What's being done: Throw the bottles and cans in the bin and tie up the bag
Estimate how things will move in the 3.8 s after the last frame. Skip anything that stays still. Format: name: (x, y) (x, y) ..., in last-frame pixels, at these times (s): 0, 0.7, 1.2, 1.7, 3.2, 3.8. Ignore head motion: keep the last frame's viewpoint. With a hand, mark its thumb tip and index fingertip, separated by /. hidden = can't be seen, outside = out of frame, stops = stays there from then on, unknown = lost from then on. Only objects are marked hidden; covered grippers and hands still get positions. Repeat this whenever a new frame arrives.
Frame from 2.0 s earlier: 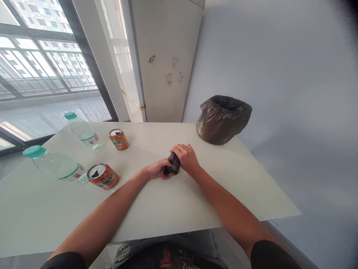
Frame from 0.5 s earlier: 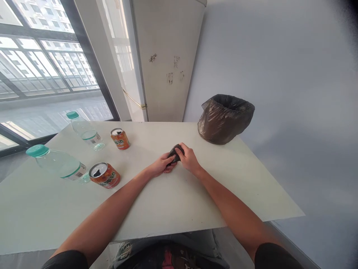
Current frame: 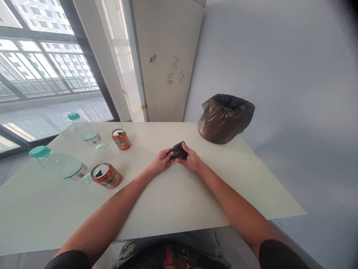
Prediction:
folded black plastic bag: (178, 152) (191, 149) (228, 168) (226, 167) (225, 166) (225, 172)
left hand: (176, 152)/(175, 157) (174, 153)/(174, 153) (175, 159)/(176, 155) (171, 153)/(166, 164) (176, 166)/(163, 167) (175, 167)/(163, 168)
right hand: (180, 144)/(178, 149) (190, 147)/(189, 147) (221, 170)/(225, 160) (220, 168)/(223, 158) (222, 166)/(224, 159) (228, 158)/(231, 149)

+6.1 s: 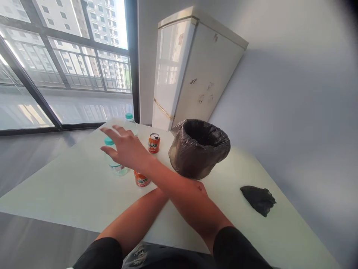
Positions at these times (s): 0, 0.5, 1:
clear bottle with teal cap: (117, 163) (216, 113) (218, 127)
right hand: (105, 147)/(104, 132) (235, 107)/(239, 81) (236, 117)/(239, 112)

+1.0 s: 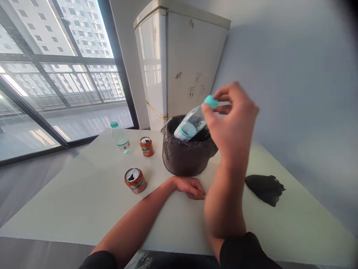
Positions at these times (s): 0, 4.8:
orange soda can: (135, 181) (135, 191)
left hand: (206, 200)/(192, 194) (210, 189)/(195, 191)
right hand: (210, 107)/(212, 100) (141, 188)/(126, 184)

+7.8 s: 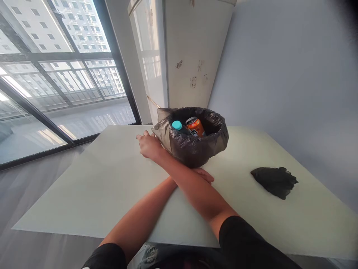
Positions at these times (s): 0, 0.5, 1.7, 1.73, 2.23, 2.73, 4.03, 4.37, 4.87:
translucent black bin liner: (192, 140) (192, 140) (192, 140) (192, 140) (192, 140) (192, 140) (191, 127) (191, 120) (188, 115)
orange soda can: hidden (173, 104) (195, 124) (195, 123) (196, 128) (196, 128) hidden hidden hidden
right hand: (143, 147)/(138, 141) (183, 104)/(180, 74) (196, 128)/(191, 118) (197, 125)/(193, 116) (226, 121)/(221, 116) (219, 136)/(211, 134) (240, 103)/(244, 112) (189, 160)/(169, 150) (213, 122)/(215, 102)

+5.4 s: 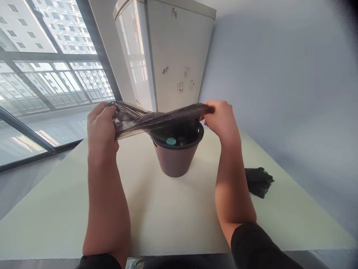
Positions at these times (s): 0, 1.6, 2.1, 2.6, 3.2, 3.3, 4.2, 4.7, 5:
translucent black bin liner: (169, 123) (175, 127) (177, 125) (177, 128) (174, 131) (172, 134) (171, 132) (172, 134) (170, 136)
left hand: (118, 110)/(117, 113) (93, 106)/(83, 108) unknown
right hand: (198, 110)/(201, 115) (275, 67)/(251, 99) (256, 97)/(243, 108) (219, 110)/(215, 109) (252, 90)/(239, 84) (245, 88)/(224, 94) (178, 98)/(180, 96) (170, 104)/(174, 105) (162, 129)/(162, 116)

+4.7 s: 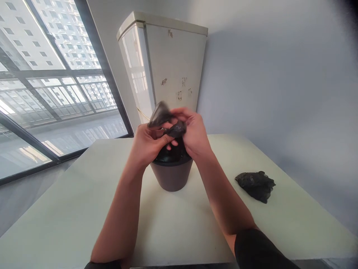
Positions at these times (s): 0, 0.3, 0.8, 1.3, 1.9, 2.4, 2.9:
left hand: (180, 132)/(175, 131) (169, 123)/(168, 122) (177, 129)/(175, 121) (167, 128)/(171, 126) (167, 132)/(169, 141) (163, 125)/(167, 132) (150, 126)/(154, 123)
right hand: (167, 117)/(171, 116) (160, 138)/(160, 127) (170, 109)/(175, 120) (172, 107)/(174, 113) (166, 129)/(176, 137) (164, 133)/(172, 145) (183, 122)/(191, 133)

